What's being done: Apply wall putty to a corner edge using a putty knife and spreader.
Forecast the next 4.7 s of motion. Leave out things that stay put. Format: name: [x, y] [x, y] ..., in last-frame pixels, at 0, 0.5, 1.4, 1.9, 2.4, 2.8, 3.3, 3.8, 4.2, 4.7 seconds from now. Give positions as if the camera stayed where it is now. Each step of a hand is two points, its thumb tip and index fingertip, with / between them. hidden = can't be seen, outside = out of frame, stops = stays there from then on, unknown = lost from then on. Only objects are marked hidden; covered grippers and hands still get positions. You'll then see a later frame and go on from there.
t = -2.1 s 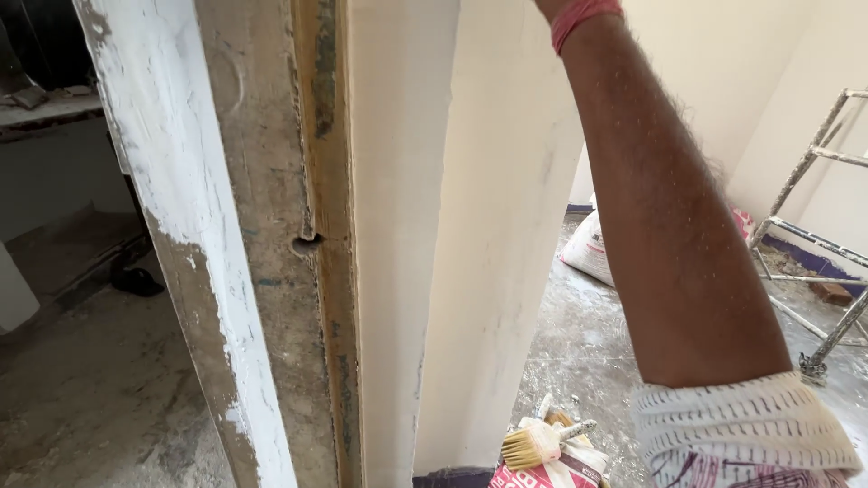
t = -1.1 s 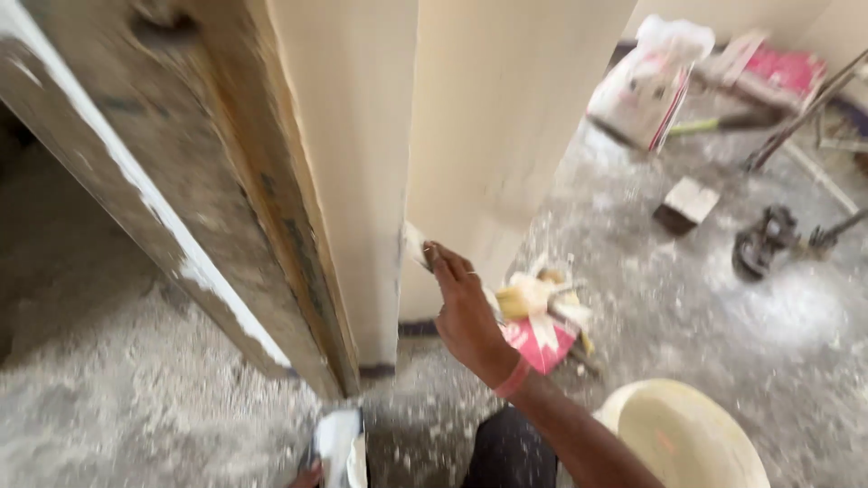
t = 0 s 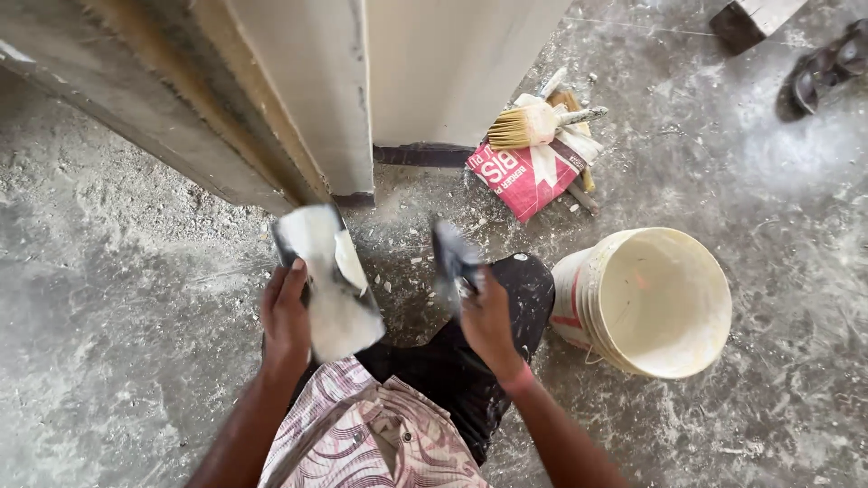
steel putty blade: [456, 263] [401, 287] [511, 234] [514, 260] [482, 225] [428, 279] [481, 267] [495, 202] [467, 177] [459, 171]
wide steel putty spreader: [327, 282] [336, 312] [382, 288] [389, 265] [399, 276] [384, 265] [388, 248] [355, 280] [314, 306] [302, 309]
left hand: [297, 268]/[313, 264] [318, 326]/[321, 308] [356, 270]/[356, 268] [372, 250]/[370, 251] [383, 306]/[381, 284] [353, 267]/[371, 274] [373, 249]/[370, 249] [343, 299]/[338, 284] [301, 312]/[300, 320] [294, 316]/[282, 312]
right hand: [451, 298]/[443, 266] [413, 299]/[420, 271] [517, 248]/[509, 215] [526, 260]/[520, 236] [488, 239]/[486, 231] [443, 296]/[433, 266] [497, 253]/[491, 242] [497, 219]/[498, 207] [463, 182]/[460, 180] [459, 172]/[452, 171]

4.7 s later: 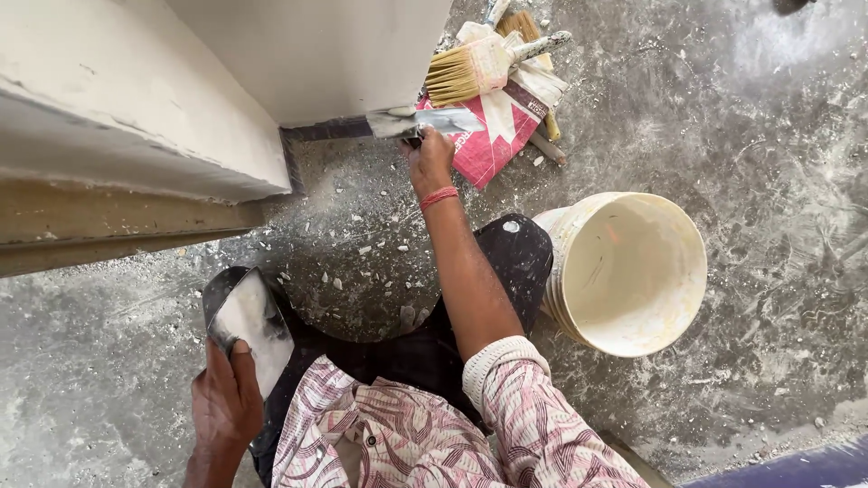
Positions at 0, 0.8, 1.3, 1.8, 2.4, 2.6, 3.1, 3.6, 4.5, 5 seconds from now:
steel putty blade: [425, 123] [428, 137] [425, 119] [439, 98] [418, 118] [419, 105] [441, 139] [447, 110] [461, 247] [462, 176]
wide steel putty spreader: [252, 335] [254, 335] [248, 338] [257, 333] [251, 332] [252, 330] [265, 318] [272, 311] [300, 259] [320, 296]
left hand: [242, 349]/[231, 341] [236, 348]/[234, 342] [232, 352]/[233, 353] [243, 344]/[241, 337] [234, 337]/[230, 330] [234, 335]/[231, 328] [243, 325]/[243, 321] [250, 317]/[255, 312] [276, 258]/[279, 242] [305, 322]/[302, 301]
right hand: [425, 125]/[417, 124] [431, 139]/[423, 140] [421, 120]/[414, 120] [431, 111]/[426, 115] [407, 122]/[405, 120] [406, 100]/[404, 101] [444, 145]/[452, 133] [463, 150]/[475, 114] [464, 264]/[454, 245] [461, 198]/[459, 190]

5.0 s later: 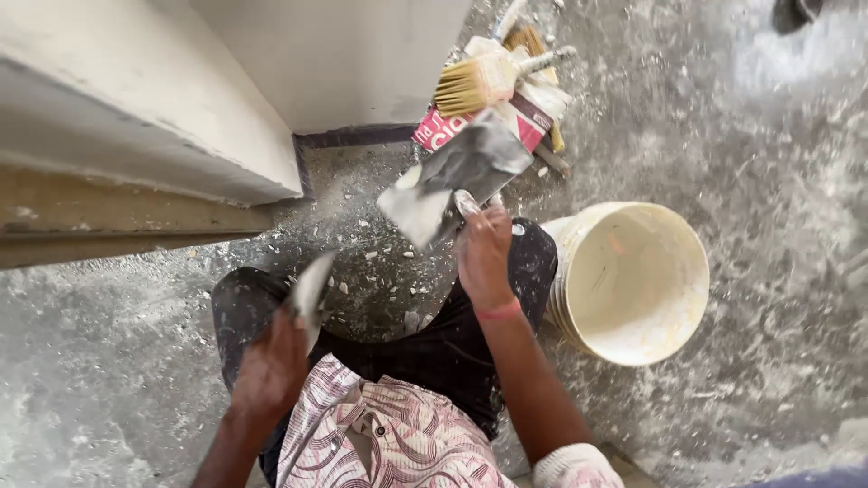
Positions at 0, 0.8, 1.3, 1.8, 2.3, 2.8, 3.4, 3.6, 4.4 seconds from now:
steel putty blade: [454, 179] [415, 126] [426, 131] [409, 121] [425, 94] [346, 357] [605, 278] [544, 322] [606, 250]
wide steel putty spreader: [312, 298] [255, 326] [257, 323] [251, 331] [269, 311] [314, 268] [362, 260] [445, 249] [313, 245]
left hand: [296, 323]/[294, 303] [238, 339]/[244, 343] [239, 332]/[241, 323] [233, 342]/[236, 337] [244, 315]/[253, 313] [288, 300]/[309, 289] [329, 245]/[332, 230] [426, 230]/[430, 217] [304, 250]/[306, 244]
right hand: [452, 201]/[451, 192] [416, 126]/[412, 127] [422, 135]/[414, 137] [408, 124]/[403, 120] [429, 131]/[421, 121] [361, 347]/[341, 334] [604, 302]/[595, 279] [560, 329]/[560, 309] [617, 264]/[611, 263]

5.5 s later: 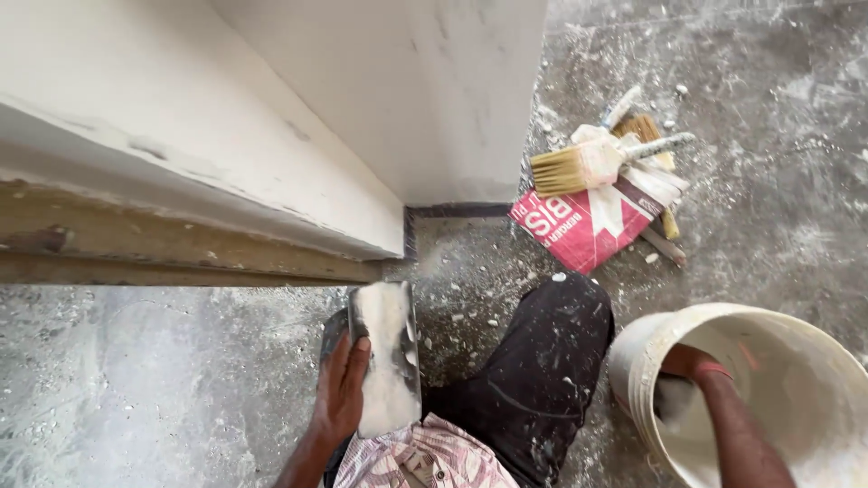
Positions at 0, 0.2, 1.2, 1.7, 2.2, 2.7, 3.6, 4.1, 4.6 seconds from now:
steel putty blade: [673, 399] [678, 409] [711, 411] [498, 346] [480, 331] [430, 343] [416, 371] [373, 384] [472, 377]
wide steel putty spreader: [385, 358] [383, 358] [469, 322] [455, 350] [381, 314] [378, 322] [386, 276] [399, 304] [361, 327]
left hand: [355, 342]/[369, 328] [353, 340]/[366, 323] [449, 297]/[456, 301] [427, 305]/[452, 307] [345, 286]/[371, 279] [346, 291]/[376, 291] [371, 251]/[376, 272] [350, 327]/[368, 325] [334, 322]/[344, 310]
right hand: [639, 345]/[637, 333] [607, 308]/[603, 296] [726, 434]/[716, 406] [503, 373]/[493, 351] [494, 354]/[472, 325] [440, 317]/[439, 296] [430, 347]/[433, 315] [389, 395]/[380, 384] [481, 378]/[480, 350]

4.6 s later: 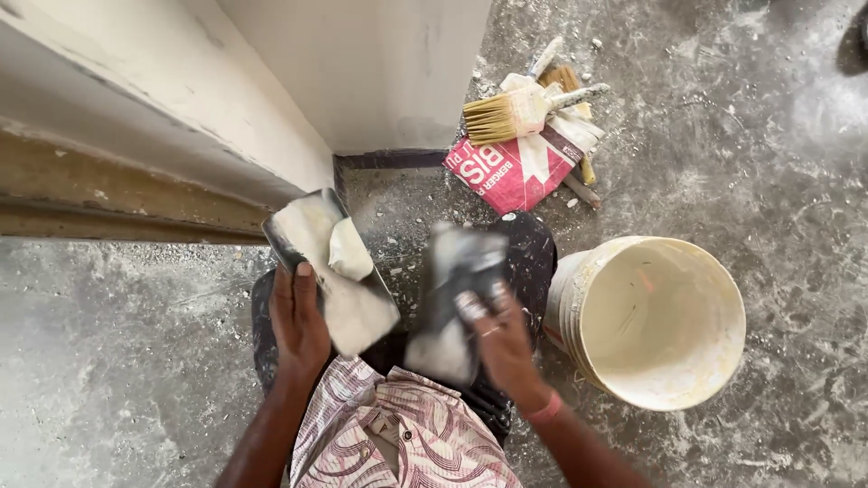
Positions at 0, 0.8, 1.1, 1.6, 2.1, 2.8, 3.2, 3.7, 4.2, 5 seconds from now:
steel putty blade: [456, 304] [380, 281] [363, 269] [359, 274] [433, 226] [389, 301] [371, 284] [418, 240] [360, 299] [375, 199]
wide steel putty spreader: [331, 271] [328, 257] [299, 271] [316, 299] [323, 290] [343, 230] [324, 266] [314, 278] [315, 234] [222, 337]
left hand: [302, 267]/[307, 257] [327, 302]/[319, 275] [300, 288]/[296, 277] [271, 275]/[292, 270] [277, 263]/[295, 260] [320, 200]/[330, 214] [284, 235]/[304, 232] [271, 258]/[286, 249] [323, 280]/[300, 253] [205, 340]/[209, 339]
right hand: [465, 304]/[462, 277] [402, 274]/[407, 267] [385, 264]/[388, 257] [366, 284]/[371, 258] [446, 236]/[437, 212] [399, 272]/[393, 245] [375, 290]/[380, 268] [435, 262]/[422, 250] [368, 291]/[368, 269] [389, 200]/[381, 190]

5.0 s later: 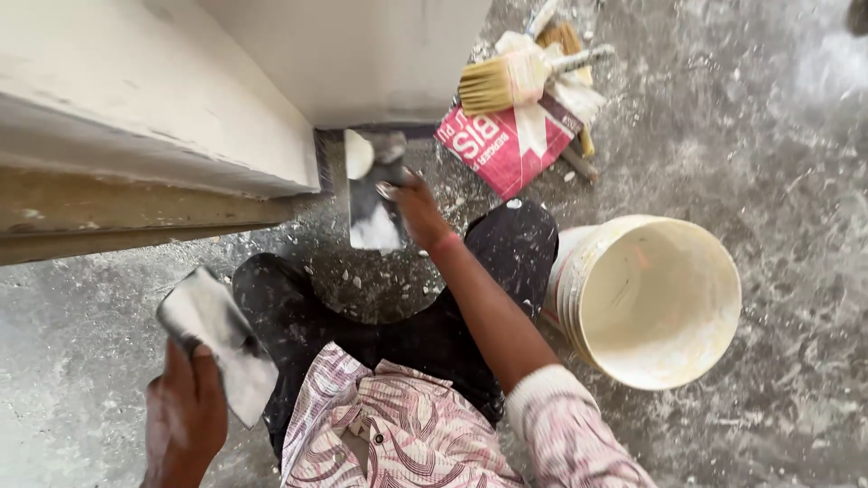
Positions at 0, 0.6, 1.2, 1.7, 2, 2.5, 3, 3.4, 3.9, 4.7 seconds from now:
steel putty blade: [376, 190] [338, 183] [326, 175] [304, 141] [261, 116] [306, 236] [410, 270] [407, 239] [410, 264] [365, 268]
wide steel putty spreader: [220, 342] [199, 367] [203, 359] [212, 346] [219, 348] [256, 339] [257, 326] [255, 320] [247, 319] [313, 280]
left hand: [202, 347]/[205, 344] [176, 372]/[176, 358] [180, 366]/[180, 353] [191, 355]/[194, 340] [199, 354]/[197, 331] [203, 331]/[225, 329] [218, 317]/[247, 305] [209, 323]/[222, 304] [204, 327]/[212, 306] [309, 326]/[303, 309]
right hand: [391, 191]/[382, 180] [340, 183]/[345, 158] [323, 181]/[334, 149] [298, 153]/[306, 108] [246, 108]/[256, 52] [335, 258]/[317, 221] [402, 310]/[378, 291] [414, 256]/[425, 211] [422, 257]/[436, 214] [382, 273]/[377, 251]

